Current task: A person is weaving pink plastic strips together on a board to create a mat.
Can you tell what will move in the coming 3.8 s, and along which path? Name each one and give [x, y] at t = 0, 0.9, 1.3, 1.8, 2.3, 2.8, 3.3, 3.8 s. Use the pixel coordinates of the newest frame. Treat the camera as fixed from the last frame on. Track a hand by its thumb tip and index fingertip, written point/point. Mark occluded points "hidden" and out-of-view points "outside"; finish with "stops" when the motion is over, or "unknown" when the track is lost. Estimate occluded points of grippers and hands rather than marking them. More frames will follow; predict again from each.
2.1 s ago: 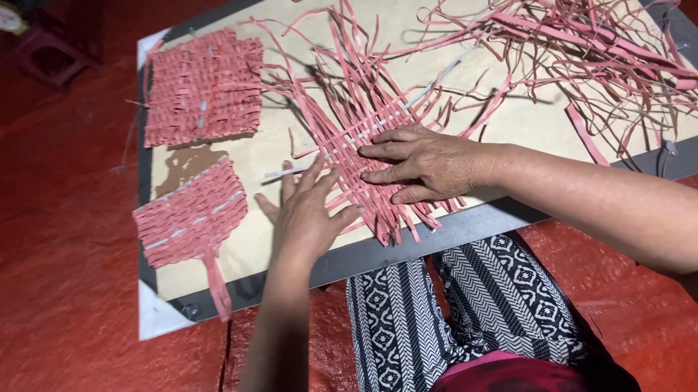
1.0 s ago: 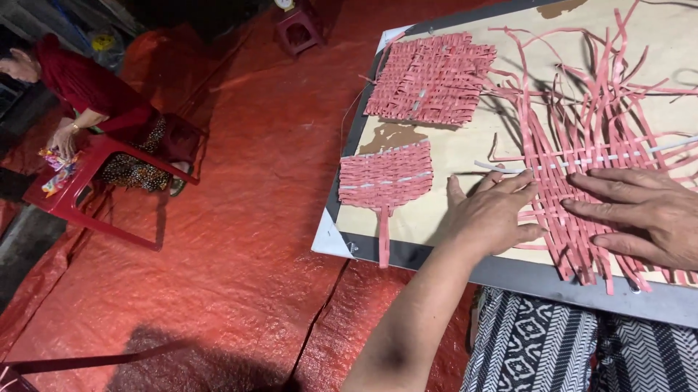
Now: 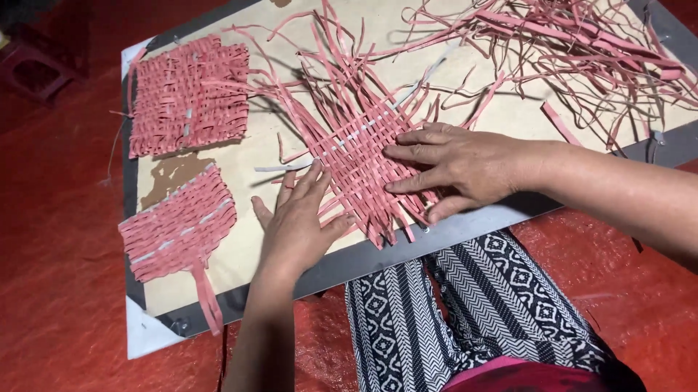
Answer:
left hand: [350, 221]/[328, 174] [356, 215]/[335, 167] [356, 227]/[323, 178] [337, 193]/[324, 165] [343, 194]/[322, 149] [343, 194]/[319, 152] [341, 193]/[321, 152] [340, 193]/[307, 154]
right hand: [429, 228]/[386, 191] [429, 274]/[374, 233] [431, 275]/[378, 234] [376, 171]/[370, 143] [375, 152]/[360, 124] [373, 158]/[373, 132] [372, 158]/[366, 126] [373, 148]/[368, 109]

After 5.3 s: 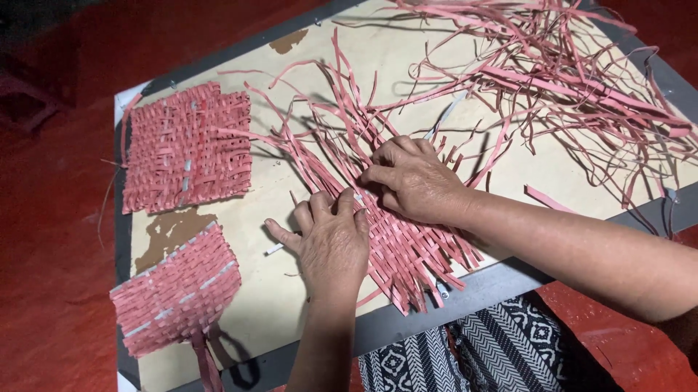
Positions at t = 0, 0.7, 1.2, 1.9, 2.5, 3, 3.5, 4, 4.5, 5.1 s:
partly woven pink mat with loose ends: [382, 220] [386, 213] [388, 214] [394, 217] [389, 229] [388, 234] [387, 230] [389, 231] [380, 232] [381, 227]
left hand: [361, 215]/[346, 194] [354, 220]/[339, 200] [399, 214]/[363, 184] [395, 209]/[364, 182] [359, 269]/[361, 251] [403, 329]/[391, 305] [394, 322]/[393, 315] [397, 329]/[397, 320] [392, 310]/[343, 250] [379, 307]/[340, 242]
right hand: [386, 192]/[368, 180] [399, 174]/[385, 163] [398, 176]/[382, 165] [435, 351]/[397, 314] [436, 340]/[396, 316] [438, 349]/[400, 318] [451, 354]/[401, 315] [456, 353]/[402, 318] [424, 286]/[395, 197] [435, 296]/[389, 240]

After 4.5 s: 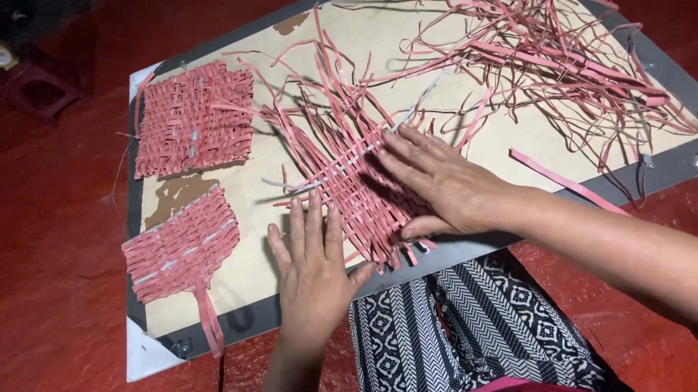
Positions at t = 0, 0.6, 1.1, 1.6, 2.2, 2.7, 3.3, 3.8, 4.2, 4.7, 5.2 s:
left hand: [376, 263]/[331, 201] [365, 262]/[331, 201] [375, 222]/[337, 183] [366, 214]/[331, 187] [373, 189]/[338, 169] [375, 189]/[338, 175] [377, 186]/[330, 159] stops
right hand: [404, 236]/[379, 154] [417, 251]/[375, 198] [413, 238]/[378, 197] [372, 166]/[366, 147] [376, 166]/[366, 149] [377, 168]/[368, 151] [377, 155]/[364, 141] [376, 158]/[366, 146] [391, 142]/[377, 125] [391, 140]/[383, 127] [399, 140]/[386, 100]

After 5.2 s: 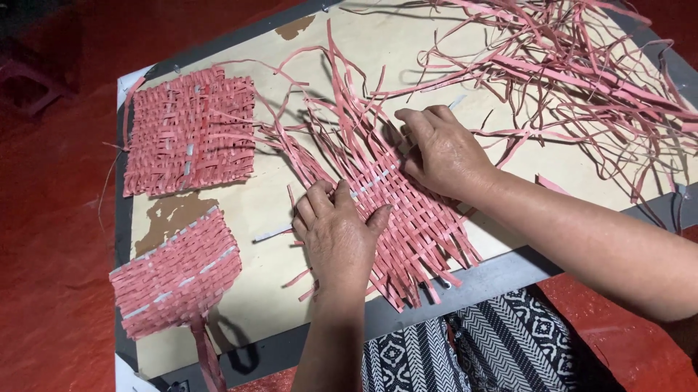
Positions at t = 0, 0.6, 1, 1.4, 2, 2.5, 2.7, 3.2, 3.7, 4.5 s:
partly woven pink mat with loose ends: [390, 209] [388, 210] [391, 205] [396, 204] [385, 206] [382, 216] [380, 219] [382, 221] stops
left hand: [389, 214]/[343, 187] [389, 215]/[343, 187] [389, 214]/[356, 162] [400, 204]/[369, 170] [387, 205]/[360, 166] [379, 222]/[324, 190] [379, 221]/[320, 193] [382, 224]/[331, 207] [332, 235]/[321, 220] [322, 230]/[317, 220]
right hand: [415, 161]/[401, 118] [415, 144]/[411, 137] [411, 157]/[400, 143] [408, 157]/[401, 154] [379, 174]/[361, 164] [378, 187]/[359, 174] [379, 189]/[363, 179] stops

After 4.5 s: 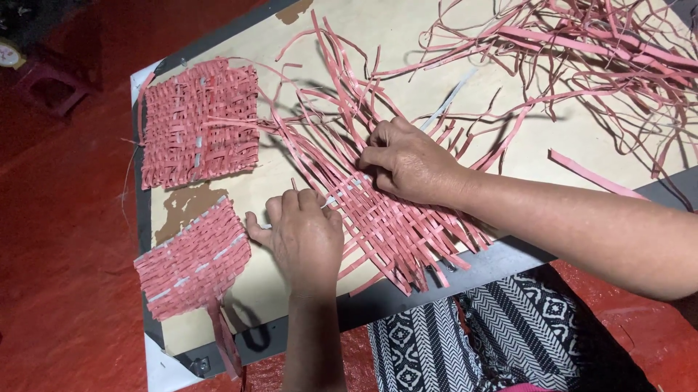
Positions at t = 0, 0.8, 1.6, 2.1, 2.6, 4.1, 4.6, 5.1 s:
partly woven pink mat with loose ends: [384, 209] [383, 210] [382, 211] [392, 203] [387, 210] [395, 204] [396, 201] [386, 213]
left hand: [325, 215]/[320, 206] [332, 226]/[324, 215] [346, 206]/[330, 198] [342, 207]/[327, 198] [427, 252]/[367, 199] [384, 241]/[360, 195] [394, 238]/[363, 185] [371, 238]/[353, 210]
right hand: [382, 171]/[366, 167] [379, 173]/[367, 169] [380, 172]/[365, 168] [407, 99]/[385, 94] [432, 264]/[388, 197] [392, 300]/[365, 213] [397, 295]/[367, 207] [394, 240]/[385, 150]

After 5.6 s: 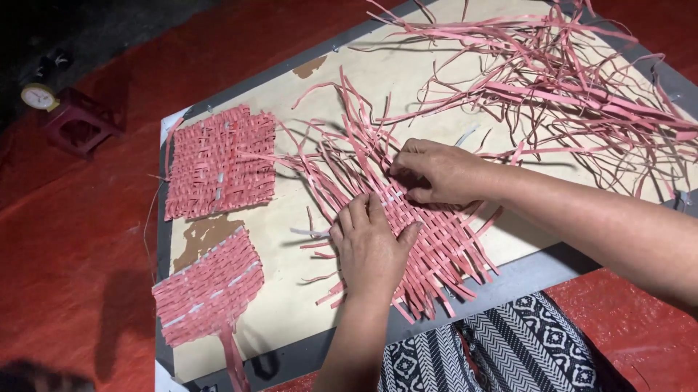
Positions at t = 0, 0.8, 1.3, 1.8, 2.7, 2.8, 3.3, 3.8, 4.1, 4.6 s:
partly woven pink mat with loose ends: [406, 226] [410, 226] [411, 226] [406, 224] [412, 223] [410, 224] [411, 223] [409, 229] [385, 231] [386, 234]
left hand: [418, 231]/[373, 197] [416, 227]/[373, 197] [417, 228]/[374, 199] [415, 228]/[373, 199] [419, 227]/[375, 201] [418, 230]/[374, 200] [418, 229]/[375, 200] [413, 232]/[373, 201] [392, 236]/[357, 202] [392, 236]/[359, 202]
right hand: [411, 197]/[396, 171] [410, 198]/[390, 182] [409, 197]/[391, 188] [434, 149]/[400, 119] [467, 192]/[450, 161] [456, 186]/[438, 169] [441, 191]/[419, 174] [443, 197]/[418, 170] [620, 91]/[616, 82] [547, 100]/[553, 93]

